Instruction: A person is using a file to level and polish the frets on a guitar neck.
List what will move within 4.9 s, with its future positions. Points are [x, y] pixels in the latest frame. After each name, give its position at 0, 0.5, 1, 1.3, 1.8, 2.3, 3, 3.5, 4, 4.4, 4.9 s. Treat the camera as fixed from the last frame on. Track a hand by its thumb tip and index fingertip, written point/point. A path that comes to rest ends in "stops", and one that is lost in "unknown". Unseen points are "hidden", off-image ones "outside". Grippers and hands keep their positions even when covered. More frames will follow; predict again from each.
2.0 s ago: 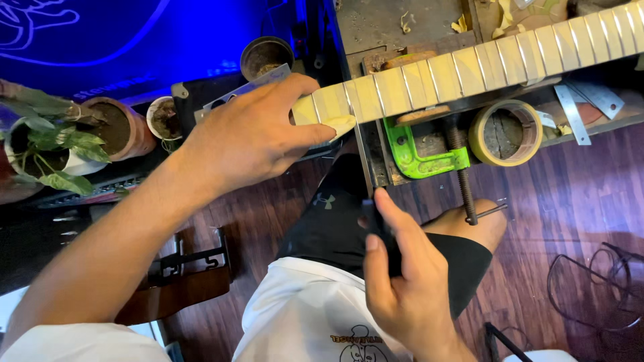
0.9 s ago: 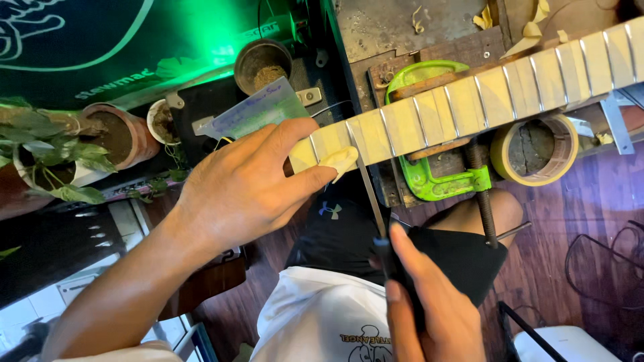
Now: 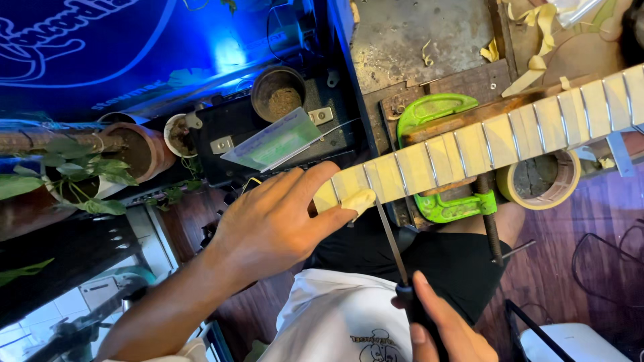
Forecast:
metal file with black and blue handle: [402, 274] [403, 277] [369, 284] [416, 275] [396, 270] [394, 268] [390, 273] [385, 235] [374, 197] [374, 199] [376, 204]
left hand: [345, 215]/[331, 171] [351, 224]/[336, 169] [342, 225]/[335, 170] [340, 222]/[335, 168] [329, 209]/[333, 212] [344, 217]/[331, 170] [339, 219]/[339, 181] [328, 213]/[345, 203] [342, 218]/[335, 170] [343, 216]/[334, 169] [331, 215]/[345, 207]
right hand: [423, 321]/[418, 275] [422, 329]/[421, 278] [387, 327]/[381, 285] [435, 317]/[430, 273] [409, 320]/[412, 284] [398, 314]/[403, 281] [400, 323]/[397, 289] [390, 297]/[389, 251] [390, 263]/[377, 214] [388, 262]/[380, 216] [384, 266]/[382, 224]

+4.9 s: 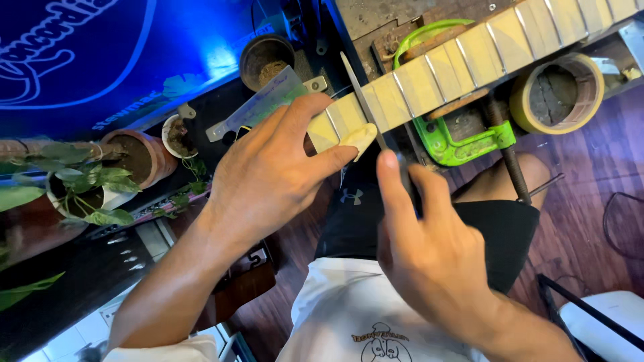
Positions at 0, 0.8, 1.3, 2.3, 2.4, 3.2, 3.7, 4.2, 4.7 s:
metal file with black and blue handle: [379, 139] [393, 172] [379, 142] [371, 125] [390, 167] [489, 197] [412, 200] [429, 155] [432, 150]
left hand: [332, 156]/[346, 142] [325, 158]/[345, 149] [318, 155]/[343, 147] [319, 153]/[343, 148] [325, 154]/[342, 146] [339, 164]/[345, 118] [333, 154]/[340, 154] [346, 154]/[340, 114] [346, 154]/[341, 116]
right hand: [398, 210]/[389, 157] [410, 232]/[410, 182] [392, 209]/[393, 150] [396, 190]/[380, 137] [413, 225]/[396, 181] [494, 254]/[518, 207] [441, 257]/[437, 206] [373, 171]/[367, 147] [377, 137]/[379, 152]

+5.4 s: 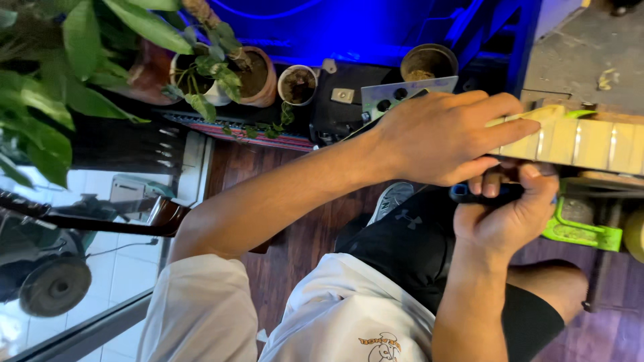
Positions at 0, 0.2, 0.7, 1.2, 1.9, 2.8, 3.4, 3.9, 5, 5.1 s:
metal file with black and blue handle: [548, 196] [574, 198] [559, 192] [565, 203] [586, 235] [569, 189] [573, 184] [569, 198] [575, 188] [585, 188]
strip of yellow masking tape: [520, 144] [520, 144] [520, 144] [520, 144] [520, 144] [520, 144] [520, 144] [520, 144] [528, 152] [541, 130]
left hand: [487, 157]/[528, 125] [487, 165]/[523, 129] [486, 163]/[518, 126] [484, 156]/[514, 126] [489, 157]/[521, 125] [479, 158]/[517, 125] [482, 155]/[517, 123] [480, 159]/[517, 123] [530, 142]/[516, 132] [540, 160]/[528, 159]
right hand: [525, 170]/[520, 183] [529, 167]/[523, 189] [529, 164]/[517, 177] [515, 167]/[502, 170] [527, 202]/[529, 196] [520, 169]/[518, 180] [517, 162]/[516, 175] [517, 171]/[510, 178] [521, 173]/[522, 179] [522, 173]/[520, 182]

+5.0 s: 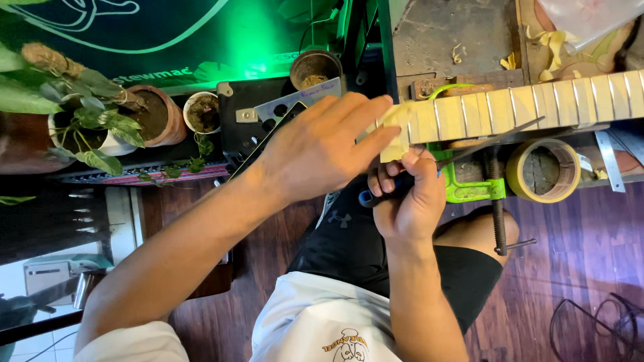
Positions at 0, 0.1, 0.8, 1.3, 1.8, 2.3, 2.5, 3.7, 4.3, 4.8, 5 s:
metal file with black and blue handle: [449, 161] [455, 159] [482, 198] [484, 209] [487, 223] [543, 306] [529, 304] [500, 308] [515, 302] [509, 306] [507, 314]
strip of yellow masking tape: [394, 144] [396, 123] [401, 127] [391, 75] [403, 28] [446, 227] [443, 237] [433, 236] [434, 235] [445, 249] [443, 258]
strip of yellow masking tape: hidden hidden [408, 131] [396, 79] [421, 33] [470, 248] [464, 259] [451, 257] [460, 259] [466, 272] [462, 280]
left hand: [394, 134]/[381, 127] [402, 151]/[395, 151] [397, 116]/[420, 54] [387, 46]/outside [389, 18]/[382, 22] [432, 249]/[419, 242] [423, 263]/[426, 251] [427, 270]/[425, 253] [426, 284]/[440, 272] [422, 276]/[419, 261] [425, 301]/[426, 249]
right hand: [405, 158]/[409, 163] [405, 159]/[406, 167] [436, 187]/[433, 191] [437, 197]/[434, 201] [438, 209]/[435, 210] [462, 259]/[458, 248] [451, 263]/[449, 249] [430, 257]/[429, 249] [446, 262]/[434, 257] [447, 269]/[441, 268] [444, 275]/[436, 275]

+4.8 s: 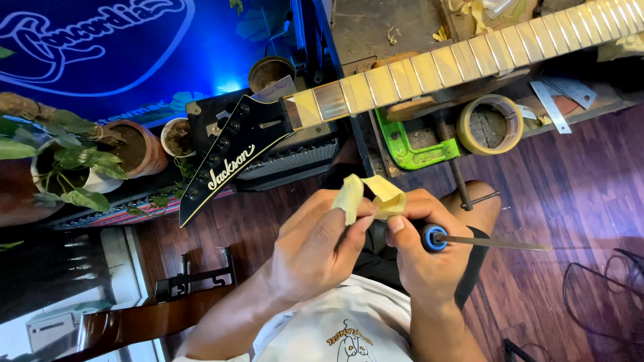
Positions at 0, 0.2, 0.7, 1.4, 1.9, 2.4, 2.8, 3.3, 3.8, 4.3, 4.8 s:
metal file with black and blue handle: [455, 239] [455, 247] [460, 256] [486, 226] [464, 109] [473, 126] [437, 208] [427, 224] [431, 208] [409, 191] [398, 133]
strip of yellow masking tape: [384, 196] [386, 205] [380, 227] [301, 172] [291, 173] [304, 175] [352, 194] [349, 206] [351, 208] [339, 168] [339, 104]
strip of yellow masking tape: [390, 202] [389, 212] [392, 238] [423, 205] [419, 97] [423, 110] stops
left hand: [365, 222]/[362, 210] [374, 245]/[366, 198] [368, 226]/[360, 183] [281, 186]/[255, 149] [270, 192]/[241, 159] [292, 195]/[274, 162] [329, 204]/[324, 169] [325, 200]/[325, 174] [354, 214]/[338, 175] [329, 139]/[323, 128] [336, 63]/[343, 34]
right hand: [396, 218]/[393, 220] [395, 224]/[391, 228] [401, 247]/[405, 255] [442, 221]/[434, 230] [416, 100]/[432, 127] [436, 118]/[437, 127] [372, 204]/[386, 163] [372, 201]/[369, 196] [376, 198]/[378, 206] [357, 178]/[359, 195] [353, 124]/[348, 139]

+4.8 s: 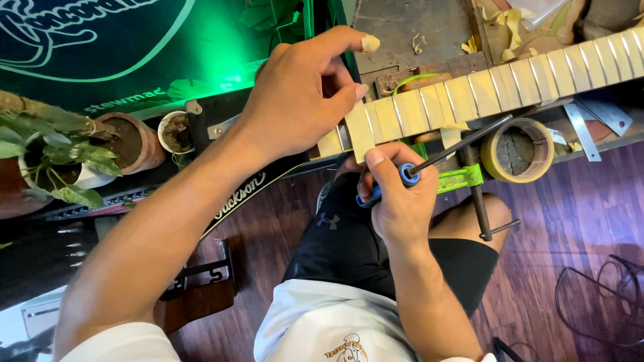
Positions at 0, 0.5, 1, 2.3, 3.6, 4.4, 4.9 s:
metal file with black and blue handle: [423, 166] [422, 169] [417, 171] [419, 172] [433, 207] [467, 263] [452, 263]
left hand: [360, 87]/[370, 54] [363, 89]/[367, 50] [360, 91]/[362, 51] [362, 92]/[363, 46] [348, 109]/[361, 79] [357, 130]/[366, 106] [360, 149]/[368, 106]
right hand: [373, 152]/[366, 167] [371, 155]/[369, 169] [367, 157]/[364, 170] [368, 158]/[366, 168] [385, 189]/[375, 205] [425, 240]/[414, 250] [412, 238]/[405, 252]

